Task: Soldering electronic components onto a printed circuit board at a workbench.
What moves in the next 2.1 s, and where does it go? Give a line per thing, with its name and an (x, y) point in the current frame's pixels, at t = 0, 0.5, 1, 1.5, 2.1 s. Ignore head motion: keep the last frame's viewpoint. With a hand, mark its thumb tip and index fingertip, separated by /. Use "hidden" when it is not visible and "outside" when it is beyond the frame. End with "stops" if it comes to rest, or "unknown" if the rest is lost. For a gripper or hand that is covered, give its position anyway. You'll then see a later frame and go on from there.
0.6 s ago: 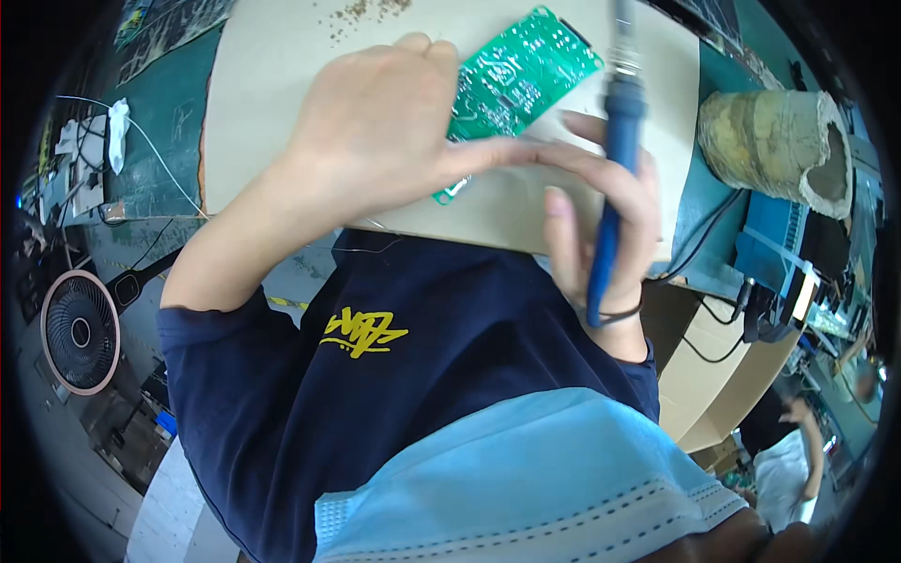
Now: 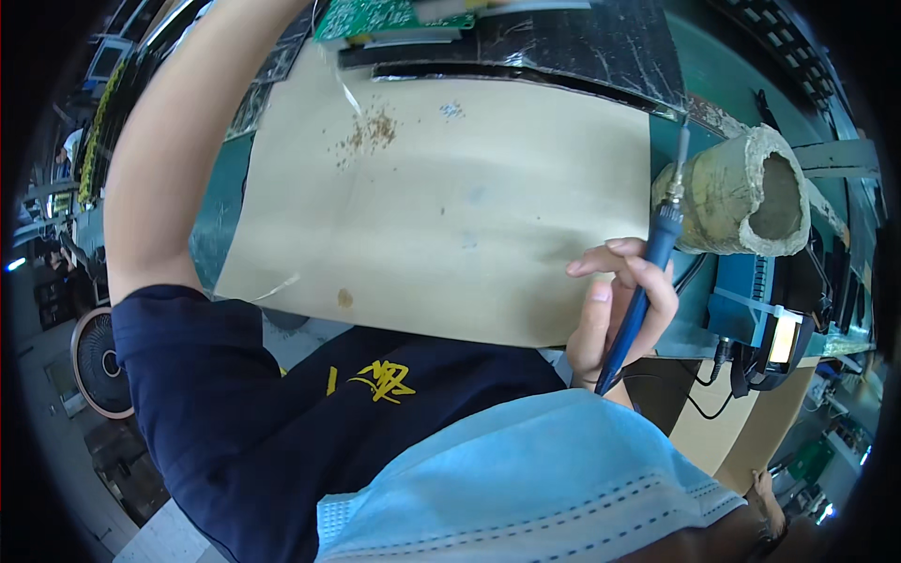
blue soldering iron: (657, 251) (657, 233) (655, 233) (660, 232) (690, 239)
thin silver solder wire: (346, 93) (455, 65) (452, 83) (340, 112) (272, 140)
right hand: (595, 280)/(633, 258) (589, 290)/(627, 266) (592, 289)/(630, 261) (616, 270)/(645, 236) (636, 282)/(671, 258)

